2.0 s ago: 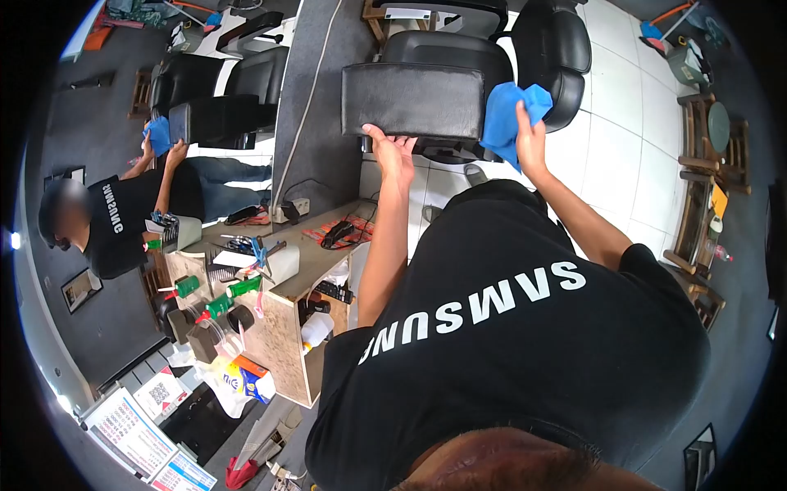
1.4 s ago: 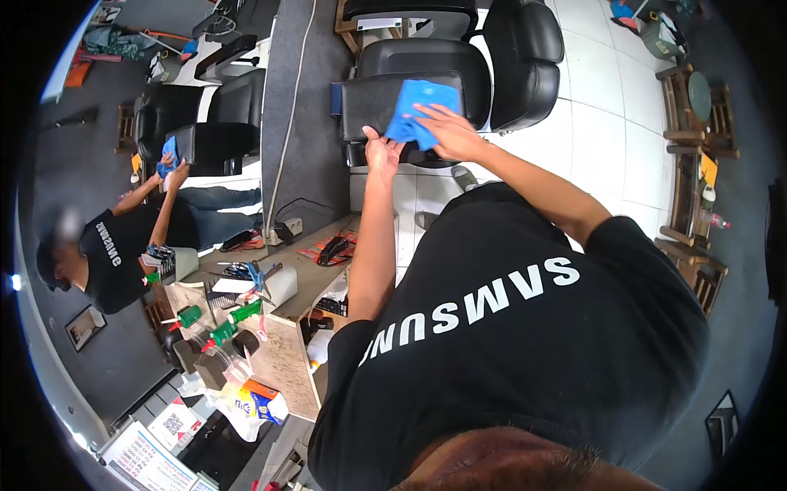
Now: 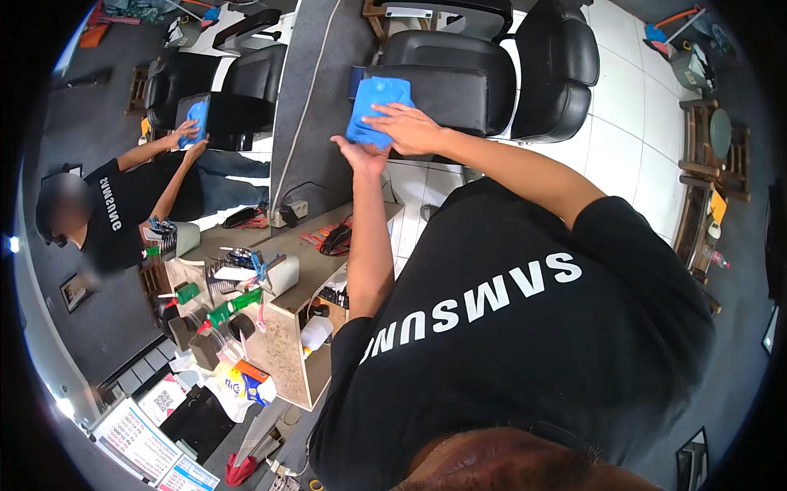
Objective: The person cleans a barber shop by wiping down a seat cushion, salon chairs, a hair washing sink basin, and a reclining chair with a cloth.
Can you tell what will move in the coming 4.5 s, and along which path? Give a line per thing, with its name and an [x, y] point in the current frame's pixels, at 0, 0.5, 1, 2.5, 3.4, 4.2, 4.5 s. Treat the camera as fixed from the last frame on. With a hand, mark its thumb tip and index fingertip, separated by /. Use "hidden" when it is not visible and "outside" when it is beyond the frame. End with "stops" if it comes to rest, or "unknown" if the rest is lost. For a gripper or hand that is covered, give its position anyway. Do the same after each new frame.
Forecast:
blue cleaning cloth: [378, 108] [515, 121] [501, 53] [455, 66] [505, 48] [521, 80] [460, 74]
black leather seat cushion: [421, 101] [428, 91] [423, 88] [432, 85] [432, 81] stops
left hand: [330, 137]/[366, 117] [374, 99]/[383, 104] [378, 109]/[387, 119] [372, 111]/[385, 100] stops
right hand: [394, 139]/[374, 127] [525, 114]/[524, 119] [490, 60]/[487, 60] [462, 95]/[451, 76] [493, 49]/[500, 57] [507, 80]/[507, 83] [449, 94]/[449, 89]

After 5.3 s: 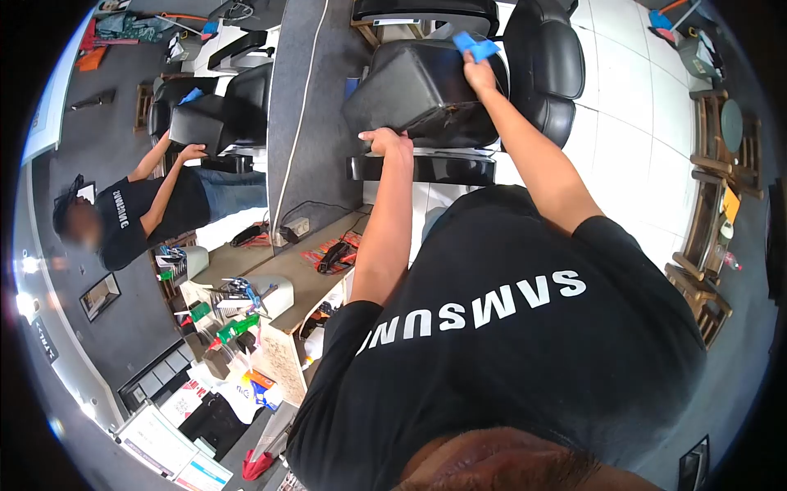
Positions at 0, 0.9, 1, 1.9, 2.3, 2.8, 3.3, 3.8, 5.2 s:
blue cleaning cloth: [475, 47] [530, 106] [532, 96] [436, 120] [405, 171] [514, 200] [627, 165] [661, 89] outside
black leather seat cushion: [408, 96] [396, 116] [391, 125] [392, 176] [400, 182] [401, 179] [405, 165] [650, 33] outside
left hand: [356, 136]/[382, 129] [318, 154]/[340, 131] [308, 164]/[330, 142] [319, 207]/[339, 181] [331, 213]/[351, 190] [321, 207]/[342, 176] [292, 260]/[286, 203] [545, 1]/outside outside
right hand: [466, 52]/[473, 59] [546, 108]/[536, 101] [543, 102]/[535, 97] [443, 139]/[438, 125] [404, 203]/[398, 170] [528, 187]/[505, 180] [630, 153]/[618, 146] [668, 41]/[645, 46] outside

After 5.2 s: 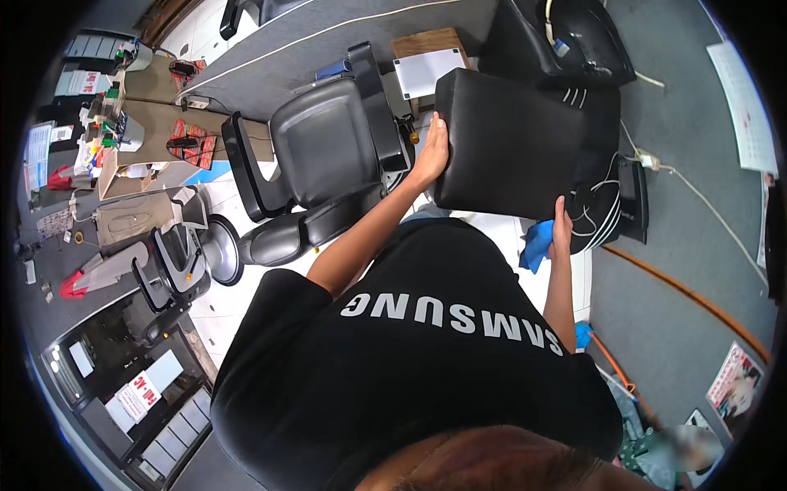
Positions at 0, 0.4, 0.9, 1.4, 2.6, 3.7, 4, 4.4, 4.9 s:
blue cleaning cloth: [536, 245] [533, 168] [506, 96] [497, 84] [470, 114] [291, 102] [308, 186] [282, 120] [304, 180]
black leather seat cushion: [508, 145] [470, 74] [443, 37] [429, 40] [423, 62] hidden hidden hidden hidden
left hand: [442, 122]/[434, 114] [435, 77]/[406, 81] [414, 58]/[397, 60] [404, 64]/[390, 60] [317, 261]/[307, 266] [234, 236]/[231, 258] stops
right hand: [562, 198]/[550, 203] [536, 109]/[535, 126] [493, 57]/[499, 69] [477, 58]/[484, 65] [447, 104]/[452, 94] [286, 113]/[286, 101] [321, 195]/[308, 201] [293, 120]/[284, 129] [319, 168]/[312, 182]

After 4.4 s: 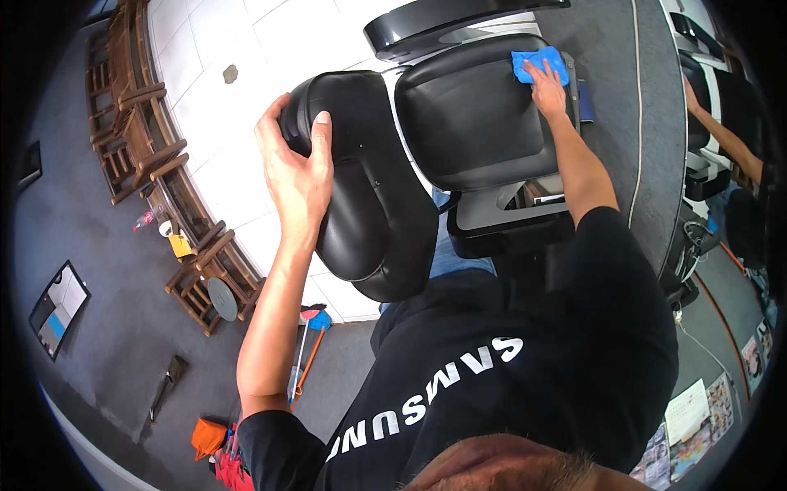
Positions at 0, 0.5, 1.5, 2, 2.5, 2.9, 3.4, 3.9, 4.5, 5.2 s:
blue cleaning cloth: [540, 65] [441, 94] [560, 60] [472, 74] [449, 40] [605, 25] [378, 34] [559, 6] [528, 132] [470, 244]
black barber chair backrest: [364, 184] [365, 184] [365, 183] [370, 184] [367, 183] [369, 182] [371, 182] [367, 185] [368, 187] [381, 189]
left hand: [325, 114]/[285, 99] [323, 117]/[287, 101] [332, 114]/[292, 99] [336, 116]/[297, 99] [337, 114]/[300, 97] [337, 114]/[301, 97] [333, 116]/[300, 99] [334, 113]/[299, 100] [336, 121]/[301, 104] [342, 124]/[305, 92]
right hand: [536, 81]/[524, 64] [460, 119]/[439, 109] [549, 66]/[555, 58] [497, 60]/[490, 58] [477, 28]/[462, 18] [583, 3]/[583, 5] [354, 45]/[367, 45] outside [567, 132]/[555, 118] [439, 245]/[452, 238]

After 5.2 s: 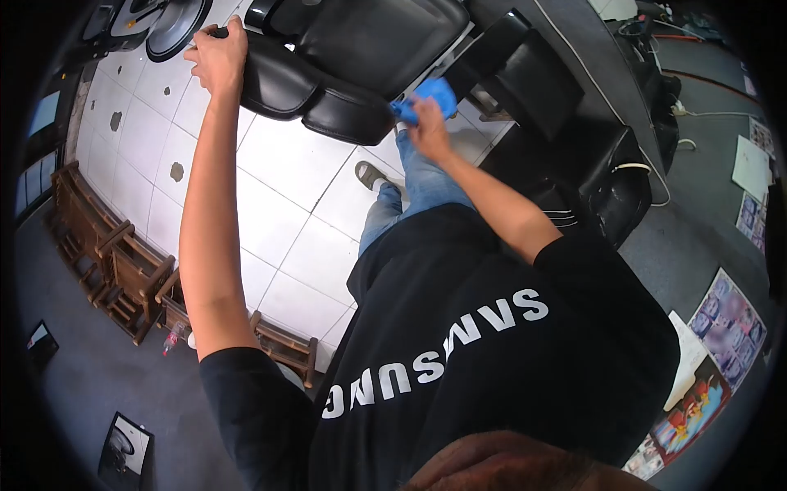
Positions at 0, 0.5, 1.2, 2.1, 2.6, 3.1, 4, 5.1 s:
blue cleaning cloth: [428, 101] [514, 88] [452, 129] [471, 32] [483, 15] [477, 40] [468, 48] [447, 67]
black barber chair backrest: [314, 93] [314, 91] [314, 91] [303, 61] [299, 53] [301, 54] [304, 70] [303, 76]
right hand: [405, 123]/[409, 107] [524, 73]/[520, 71] [472, 104]/[462, 103] [477, 15]/[496, 20] [479, 15]/[493, 17] [459, 51]/[464, 49] [451, 56]/[457, 58] [424, 72]/[428, 70]

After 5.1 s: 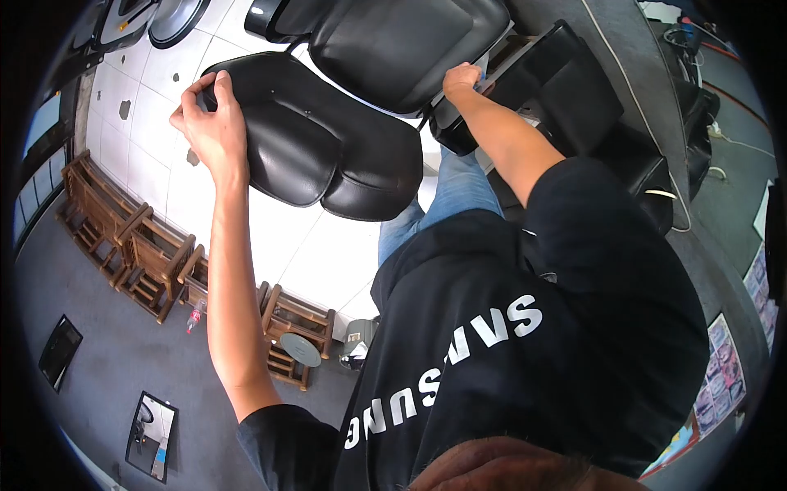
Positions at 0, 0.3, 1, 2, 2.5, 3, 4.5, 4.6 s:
blue cleaning cloth: [481, 76] [443, 84] [492, 154] [470, 158] [497, 177] [445, 191] [476, 33] [495, 25]
black barber chair backrest: [317, 135] [319, 143] [324, 138] [314, 145] [296, 174] [288, 181] [303, 164] [303, 163]
left hand: [225, 74]/[211, 79] [245, 76]/[209, 75] [244, 87]/[220, 70] [223, 139]/[207, 127] [230, 185]/[216, 173] [235, 188]/[213, 181] [278, 209]/[237, 218] [278, 209]/[237, 218]
right hand: [455, 80]/[460, 77] [460, 85]/[468, 75] [496, 119]/[498, 132] [459, 120]/[470, 129] [494, 172]/[497, 169] [451, 197]/[463, 186] [508, 11]/[525, 16] [518, 4]/[533, 8]

